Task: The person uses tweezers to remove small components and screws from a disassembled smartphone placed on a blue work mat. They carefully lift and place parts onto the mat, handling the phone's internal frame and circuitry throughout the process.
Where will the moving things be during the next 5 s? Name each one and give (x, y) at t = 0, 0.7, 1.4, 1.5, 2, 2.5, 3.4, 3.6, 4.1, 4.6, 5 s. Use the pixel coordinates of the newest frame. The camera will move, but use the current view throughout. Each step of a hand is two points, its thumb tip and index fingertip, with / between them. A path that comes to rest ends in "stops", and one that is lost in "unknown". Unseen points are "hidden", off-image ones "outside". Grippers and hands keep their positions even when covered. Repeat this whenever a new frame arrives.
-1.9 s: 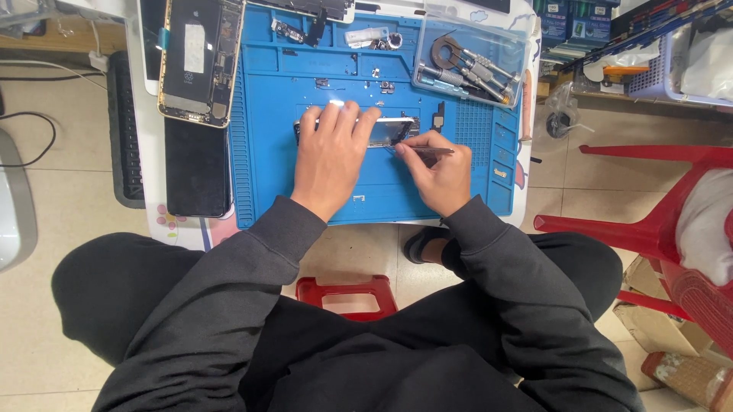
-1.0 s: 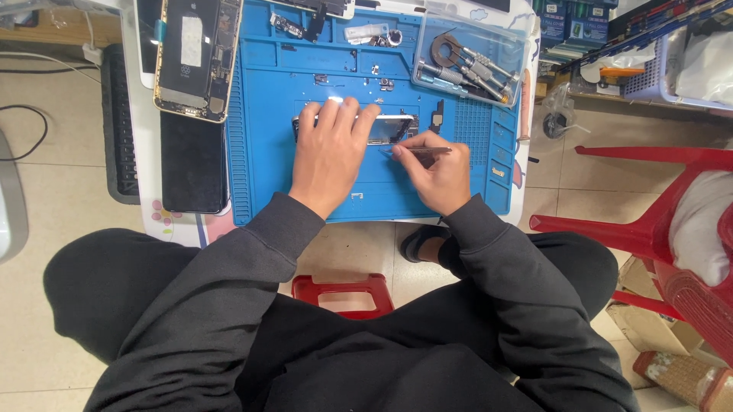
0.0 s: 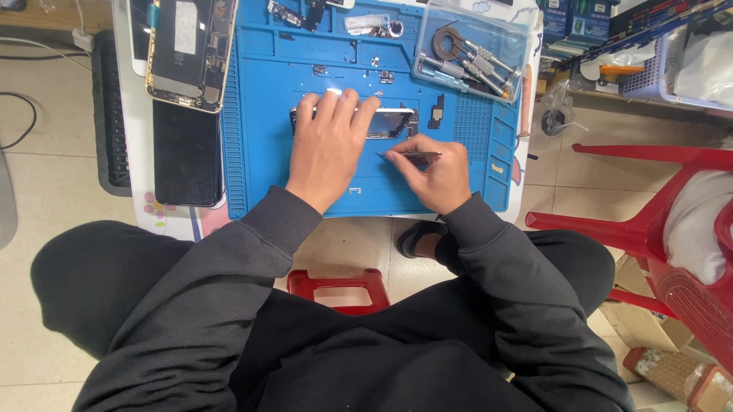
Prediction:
metal tweezers: (413, 153) (418, 158) (420, 156) (419, 156) (418, 158) (419, 158) (418, 158) (417, 158) (459, 135) (377, 36) (340, 23)
left hand: (353, 119)/(372, 101) (353, 118)/(372, 100) (353, 119)/(372, 100) (352, 119)/(372, 99) (352, 119)/(373, 100) (352, 120)/(372, 101) (353, 120)/(372, 100) (353, 120)/(372, 100) (360, 137)/(374, 105) (360, 135)/(367, 120) (355, 136)/(363, 123)
right hand: (390, 150)/(392, 151) (395, 153)/(395, 153) (396, 153)/(397, 152) (397, 153)/(397, 153) (396, 156)/(398, 155) (395, 156)/(396, 155) (394, 157)/(394, 156) (394, 157)/(395, 156) (414, 127)/(417, 129) (342, 31)/(341, 50) (315, 27)/(323, 53)

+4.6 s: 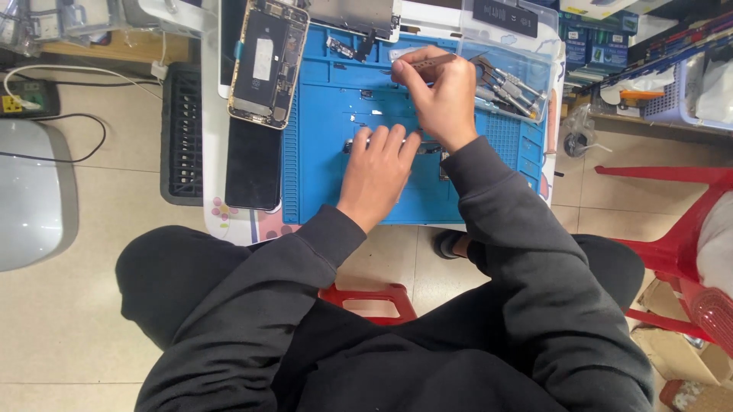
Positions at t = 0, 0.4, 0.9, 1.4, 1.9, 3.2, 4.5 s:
metal tweezers: (426, 65) (391, 55) stops
left hand: (403, 150)/(412, 137) (398, 151)/(407, 139) (396, 150)/(405, 142) (394, 149)/(404, 146) stops
right hand: (397, 61)/(393, 77) (370, 58)/(374, 80) (368, 55)/(369, 63) (366, 58)/(368, 72) (368, 61)/(370, 72) (369, 63)/(370, 83) (367, 65)/(369, 81)

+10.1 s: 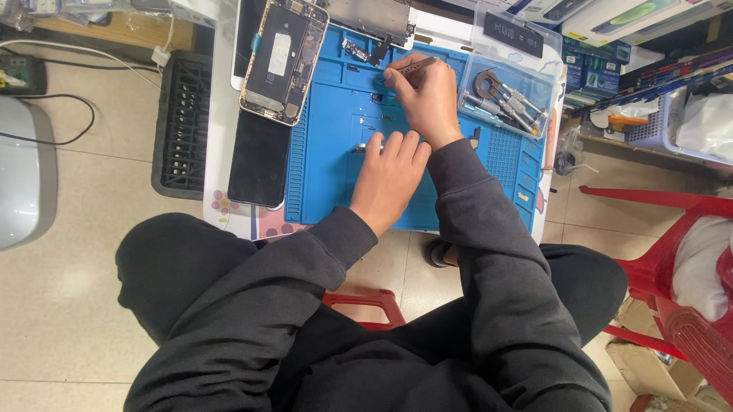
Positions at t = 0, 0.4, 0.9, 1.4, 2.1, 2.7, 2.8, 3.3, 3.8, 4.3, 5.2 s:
metal tweezers: (412, 68) (412, 64) (406, 62) (409, 63) (433, 55) (545, 161) (528, 161) (532, 144) stops
silver precision screwdriver: (520, 98) (520, 98) (520, 98) (520, 98) (520, 98) (520, 98) (520, 98) (520, 98) (521, 99) (542, 89) (453, 137)
left hand: (405, 155)/(416, 154) (405, 154)/(415, 153) (404, 154)/(415, 148) (406, 154)/(415, 150) (401, 154)/(416, 146) (403, 149)/(423, 129) (404, 150)/(424, 130) (404, 154)/(425, 135) (405, 140)/(429, 124) stops
right hand: (387, 69)/(387, 84) (388, 62)/(387, 74) (384, 63)/(383, 72) (386, 64)/(387, 78) (402, 56)/(399, 68) (521, 164)/(519, 144) (511, 176)/(508, 151) (531, 142)/(524, 127) (528, 112)/(528, 109) (558, 88)/(558, 89) (440, 132)/(447, 136)

